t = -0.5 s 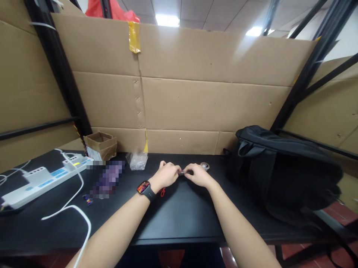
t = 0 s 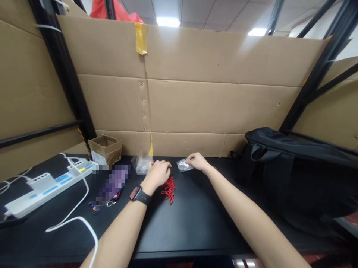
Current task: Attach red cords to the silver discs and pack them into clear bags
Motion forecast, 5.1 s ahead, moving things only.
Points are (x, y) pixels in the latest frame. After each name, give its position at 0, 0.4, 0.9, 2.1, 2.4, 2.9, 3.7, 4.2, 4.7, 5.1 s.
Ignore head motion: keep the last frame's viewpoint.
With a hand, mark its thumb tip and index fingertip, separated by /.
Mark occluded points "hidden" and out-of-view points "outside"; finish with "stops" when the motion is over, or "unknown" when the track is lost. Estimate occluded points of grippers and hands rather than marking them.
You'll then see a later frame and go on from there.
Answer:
clear bag filled with discs: (184, 165) (166, 162) (166, 161) (171, 166) stops
silver disc: hidden hidden hidden (202, 162) (185, 166) (185, 166) (185, 167) (186, 170) (188, 167) (189, 178)
short red cord: hidden hidden hidden (170, 161) (181, 165) (181, 165) (184, 167) (185, 169) (186, 165) (189, 172)
left hand: (170, 169)/(172, 170) (164, 173)/(166, 172) (167, 171)/(170, 170) (171, 161)/(169, 159) (183, 167)/(184, 167) (182, 168)/(183, 167) (183, 168)/(184, 169) (186, 169)/(186, 168) (189, 169)/(185, 163) (185, 172)/(188, 170)
right hand: (186, 164)/(186, 163) (172, 160)/(171, 156) (172, 162)/(165, 158) (201, 166)/(200, 157) (185, 173)/(186, 160) (185, 175)/(186, 162) (185, 175)/(186, 167) (186, 177)/(188, 169) (189, 167)/(186, 167) (190, 171)/(189, 173)

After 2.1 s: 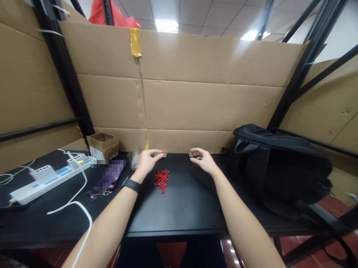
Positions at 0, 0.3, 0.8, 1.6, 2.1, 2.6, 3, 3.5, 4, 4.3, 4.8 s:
silver disc: (193, 156) (175, 158) (175, 158) (176, 159) (177, 161) (178, 159) (179, 169) (183, 167) stops
short red cord: (163, 154) (173, 158) (173, 158) (175, 159) (176, 161) (177, 158) (180, 164) (184, 164) stops
left hand: (163, 154)/(162, 153) (175, 160)/(176, 159) (174, 160)/(175, 160) (174, 160)/(175, 161) (177, 161)/(177, 161) (179, 161)/(176, 156) (176, 164)/(179, 163) (171, 167)/(174, 166) (165, 170)/(166, 173) (166, 162)/(168, 163) (171, 161)/(174, 160)
right hand: (192, 159)/(191, 151) (176, 164)/(177, 153) (175, 166)/(177, 155) (175, 166)/(177, 159) (177, 168)/(179, 161) (179, 159)/(177, 159) (181, 163)/(180, 165) (185, 163)/(184, 164) (202, 168)/(200, 160) (204, 167)/(201, 162) (200, 162)/(198, 158)

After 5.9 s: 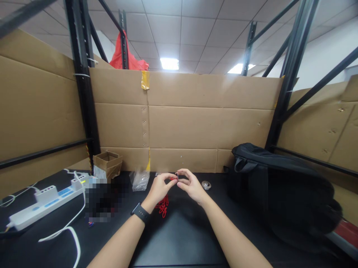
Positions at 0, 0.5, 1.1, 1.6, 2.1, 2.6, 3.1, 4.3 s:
silver disc: (177, 177) (176, 178) (175, 180) (175, 179) (176, 179) (175, 181) (177, 187) (192, 186)
left hand: (177, 180)/(178, 179) (175, 180)/(176, 180) (176, 177)/(178, 178) (177, 180)/(178, 181) (178, 180)/(178, 182) (176, 175)/(177, 175) (180, 189)/(180, 183) (157, 181)/(162, 178)
right hand: (178, 185)/(179, 173) (177, 186)/(178, 174) (178, 182)/(175, 177) (177, 184)/(176, 178) (178, 182)/(178, 181) (180, 181)/(179, 183) (182, 181)/(181, 182) (193, 181)/(192, 179)

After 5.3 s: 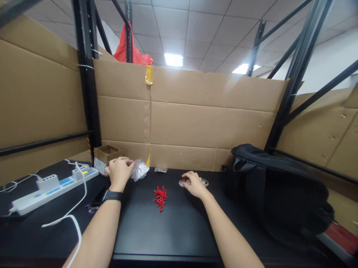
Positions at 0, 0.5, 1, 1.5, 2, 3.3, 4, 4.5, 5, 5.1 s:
clear zip bag: hidden hidden hidden (159, 166) (171, 184) (176, 203) stops
clear zip bag: hidden hidden hidden (161, 162) (174, 181) (184, 175) (180, 171) (160, 166) hidden hidden
left hand: (134, 161)/(134, 163) (139, 160)/(136, 163) (135, 158)/(134, 162) (152, 162)/(154, 167) (169, 172)/(170, 175) (185, 199)/(179, 181) (173, 174)/(175, 174) (161, 168)/(162, 169) (147, 172)/(144, 167) (151, 168)/(150, 163)
right hand: (184, 183)/(182, 178) (185, 183)/(182, 178) (185, 183)/(182, 177) (180, 176)/(179, 171) (180, 174)/(180, 169) (190, 170)/(190, 169) (187, 172)/(186, 167) (184, 171)/(182, 171) (189, 173)/(186, 172) (193, 173)/(189, 172)

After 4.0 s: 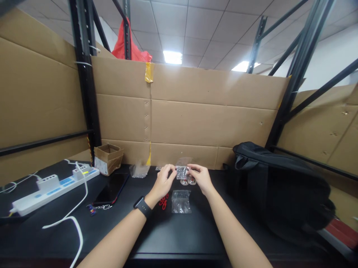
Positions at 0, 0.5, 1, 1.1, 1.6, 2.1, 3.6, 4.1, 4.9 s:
silver disc: (184, 182) (184, 182) (184, 182) (184, 182) (184, 182) (184, 182) hidden (193, 186) (193, 185)
silver disc: (192, 181) (192, 181) (192, 181) (192, 181) (191, 181) (191, 183) (183, 193) stops
short red cord: (185, 178) (185, 178) (185, 178) (185, 178) (185, 178) (185, 178) hidden (196, 182) (195, 181)
short red cord: hidden (192, 178) (192, 178) (192, 178) (192, 178) (192, 179) (182, 188) (183, 190) (177, 180)
clear zip bag: (181, 201) (181, 201) (181, 201) (181, 201) (181, 187) (184, 181) (177, 175) stops
clear zip bag: (182, 170) (162, 165) hidden hidden hidden hidden hidden hidden hidden
left hand: (175, 173)/(177, 173) (163, 167)/(163, 168) (148, 171)/(145, 166) (152, 167)/(151, 162) (173, 180)/(175, 172) (172, 180)/(179, 174) (182, 190)/(184, 177) (184, 190)/(188, 187) (183, 189)/(180, 192)
right hand: (189, 171)/(187, 166) (186, 170)/(184, 170) (191, 171)/(188, 171) (195, 172)/(190, 171) (193, 180)/(190, 177) (195, 180)/(191, 179) (185, 186)/(180, 187) (195, 186)/(194, 184) (195, 182)/(195, 182)

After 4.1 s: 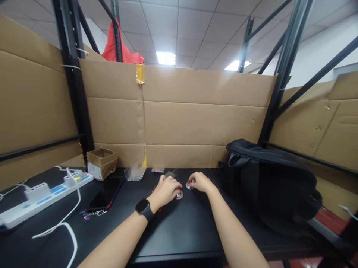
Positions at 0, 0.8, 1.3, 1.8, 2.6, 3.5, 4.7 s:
silver disc: (190, 186) (189, 184) (183, 180) (180, 173) (172, 172) (172, 174) (187, 178)
silver disc: (178, 195) (177, 194) (170, 178) (166, 169) (170, 172) (170, 175) (185, 178)
short red cord: (192, 182) (191, 181) (186, 177) (183, 172) (175, 171) (175, 171) (190, 177)
short red cord: (178, 190) (172, 181) (168, 175) (165, 169) hidden hidden hidden
left hand: (180, 190)/(184, 187) (178, 189)/(176, 192) (168, 172)/(169, 174) (164, 167)/(165, 169) (171, 171)/(172, 173) (172, 172)/(174, 174) (178, 190)/(180, 186)
right hand: (191, 185)/(190, 183) (191, 182)/(191, 182) (184, 176)/(184, 177) (183, 171)/(183, 173) (176, 171)/(175, 171) (175, 173)/(174, 173) (187, 182)/(186, 177)

